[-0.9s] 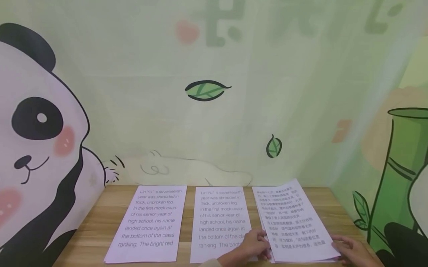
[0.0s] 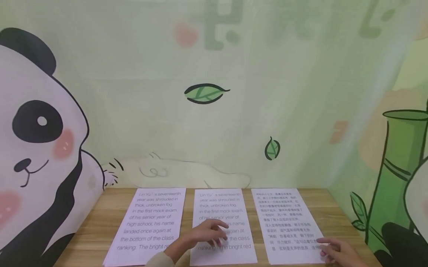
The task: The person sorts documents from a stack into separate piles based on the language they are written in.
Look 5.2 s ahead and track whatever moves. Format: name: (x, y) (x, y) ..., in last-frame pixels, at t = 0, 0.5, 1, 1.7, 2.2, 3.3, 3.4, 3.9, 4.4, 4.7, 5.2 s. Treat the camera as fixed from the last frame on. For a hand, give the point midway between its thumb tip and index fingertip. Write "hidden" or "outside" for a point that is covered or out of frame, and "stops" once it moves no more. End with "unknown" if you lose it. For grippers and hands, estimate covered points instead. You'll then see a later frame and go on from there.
white sheet with English text: (221, 224) (221, 224) (221, 224) (222, 224) (223, 224) (223, 224) (224, 224) (224, 222) (219, 220) (212, 218) (198, 216)
left hand: (224, 224) (191, 231) (190, 234) (194, 234) (194, 228) (192, 234) (192, 234) (192, 233) (188, 233) (181, 233) (167, 231)
right hand: (307, 236) (270, 231) (254, 238) (247, 239) (247, 234) (244, 241) (245, 241) (246, 241) (243, 240) (237, 237) (223, 235)

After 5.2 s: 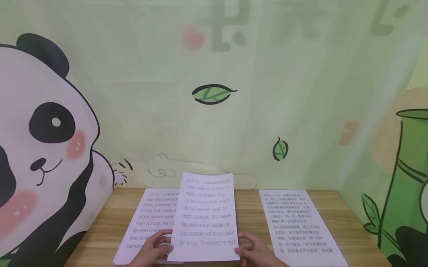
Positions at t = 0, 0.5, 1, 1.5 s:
white sheet with English text: (205, 216) (186, 218) (169, 218) (162, 225)
left hand: (175, 231) (155, 231) (140, 231) (133, 233)
right hand: (230, 235) (211, 232) (194, 234) (185, 238)

